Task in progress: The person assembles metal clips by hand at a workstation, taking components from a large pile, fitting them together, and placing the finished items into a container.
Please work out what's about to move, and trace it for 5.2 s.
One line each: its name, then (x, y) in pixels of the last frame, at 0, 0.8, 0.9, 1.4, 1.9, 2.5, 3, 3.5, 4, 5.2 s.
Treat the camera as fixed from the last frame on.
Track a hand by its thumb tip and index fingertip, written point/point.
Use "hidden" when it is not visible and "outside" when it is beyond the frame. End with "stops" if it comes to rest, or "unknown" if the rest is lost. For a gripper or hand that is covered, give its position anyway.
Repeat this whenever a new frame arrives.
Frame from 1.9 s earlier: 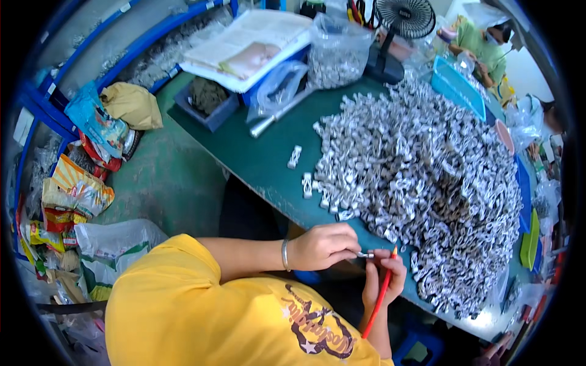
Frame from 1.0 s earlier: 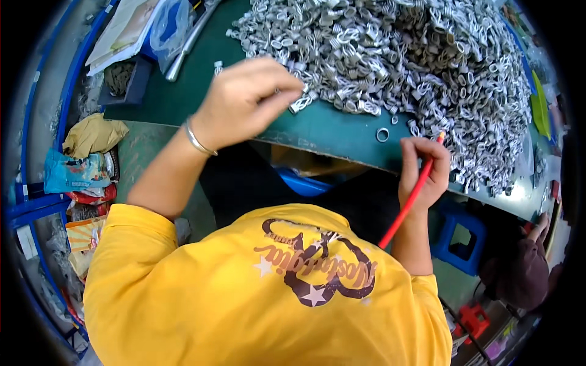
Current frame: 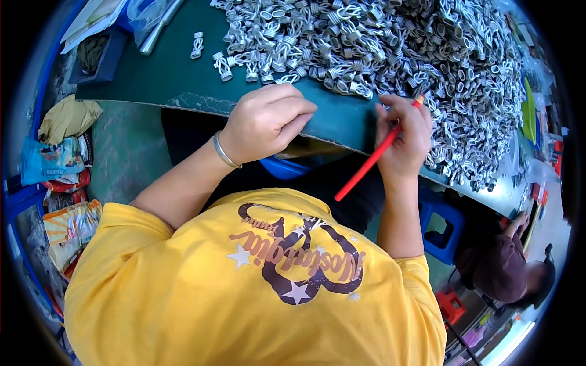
red pencil: (377, 154) (367, 170) (367, 168) (364, 166) (378, 173) (394, 172) (398, 169) (389, 164) (385, 170) (375, 170)
silver metal clip: hidden (336, 114) (336, 117) (335, 121) (334, 122) (332, 123) (330, 122) (330, 124) (334, 125) (317, 107)
left hand: (302, 113)/(308, 108) (322, 121)/(322, 104) (320, 121)/(322, 104) (322, 129)/(317, 114) (323, 132)/(316, 118) (322, 133)/(318, 120) (321, 131)/(317, 119) (317, 127)/(320, 109) (316, 127)/(321, 109) (302, 109)/(303, 104)
right hand: (379, 110)/(390, 114) (346, 125)/(373, 136) (346, 125)/(372, 133) (350, 121)/(366, 128) (379, 115)/(376, 106) (348, 122)/(358, 133) (358, 122)/(365, 132) (346, 129)/(357, 119) (333, 144)/(382, 125) (365, 123)/(365, 106)

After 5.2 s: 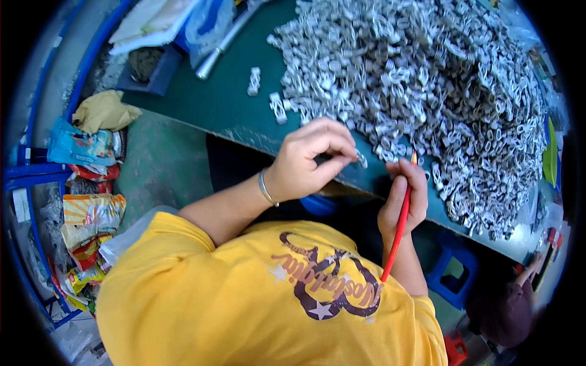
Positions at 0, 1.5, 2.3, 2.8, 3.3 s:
red pencil: (403, 220) (402, 216) (415, 224) (409, 225) (406, 224)
silver metal clip: (254, 81) (302, 110) (369, 185) stops
left hand: (346, 158)/(347, 154) (290, 109)/(302, 94) (352, 185)/(358, 171) (356, 189)/(363, 172) (361, 194)/(367, 175)
right hand: (399, 176)/(401, 161) (391, 170)/(395, 160) (392, 188)/(398, 179) (378, 192)/(401, 181) (375, 188)/(397, 179)

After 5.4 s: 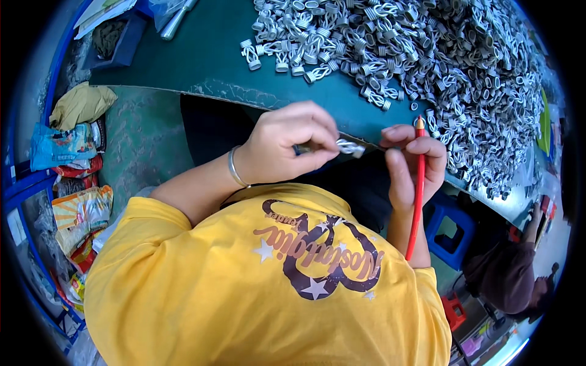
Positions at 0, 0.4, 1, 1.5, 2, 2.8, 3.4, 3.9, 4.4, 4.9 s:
red pencil: (419, 188) (393, 157) (417, 178) (416, 185) (421, 169) (428, 172) (413, 176) (418, 178) (409, 175) (397, 167)
silver metal clip: hidden hidden (361, 132) (368, 133) (327, 156) hidden hidden hidden hidden hidden
silver metal clip: hidden hidden hidden hidden hidden (381, 111) (364, 129) (335, 156) hidden hidden
silver metal clip: (318, 73) (318, 73) (318, 73) (318, 73) (318, 73) (318, 73) (318, 73) (318, 73) (320, 71) (349, 120)
left hand: (330, 151)/(332, 145) (320, 165)/(326, 154) (342, 137)/(344, 117) (342, 139)/(347, 122) (313, 156)/(318, 150) (344, 136)/(351, 105) (347, 138)/(354, 114) (322, 159)/(326, 145) (311, 88)/(317, 76) (330, 103)/(337, 102)
right hand: (387, 145)/(410, 141) (386, 112)/(399, 109) (382, 138)/(403, 129) (377, 147)/(413, 137) (401, 113)/(414, 113) (398, 111)/(416, 109) (374, 142)/(408, 128) (394, 130)/(412, 132) (386, 125)/(402, 128) (362, 132)/(388, 122)

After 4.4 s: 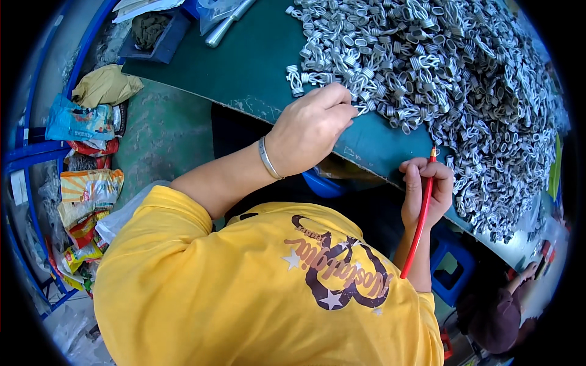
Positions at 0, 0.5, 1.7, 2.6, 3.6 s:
red pencil: (422, 215) (413, 207) (424, 210) (415, 209) (414, 212)
silver metal clip: (358, 109) (378, 160) (389, 164) (375, 168) hidden
left hand: (346, 122)/(353, 111) (363, 141)/(369, 140) (368, 160)/(375, 152) (363, 177)/(372, 159) (295, 95)/(296, 88)
right hand: (408, 166)/(422, 170) (386, 170)/(411, 165) (387, 178)/(424, 170) (381, 174)/(405, 170) (390, 169)/(407, 172)

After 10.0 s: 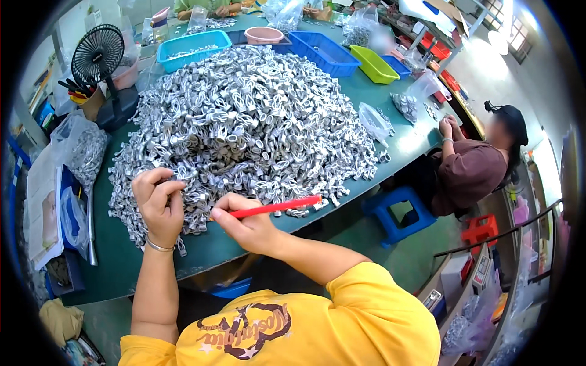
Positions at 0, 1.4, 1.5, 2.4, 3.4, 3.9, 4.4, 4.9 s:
red pencil: (269, 209) (239, 242) (245, 250) (245, 257) (245, 243) (256, 269) (272, 258) (266, 258)
silver metal clip: hidden (210, 257) (210, 257) (228, 261) hidden hidden hidden hidden
left hand: (173, 185)/(175, 185) (280, 335)/(295, 315) outside/(325, 354) (227, 272)/(219, 271) (195, 254)/(188, 244) (223, 263)/(214, 249) (214, 263)/(211, 252) (213, 262)/(209, 248)
right hand: (213, 213)/(215, 216) (228, 227)/(222, 222) (231, 224)/(225, 220) (225, 233)/(221, 230) (234, 219)/(228, 215) (231, 251)/(237, 250) (235, 242)/(241, 231) (232, 249)/(239, 236)

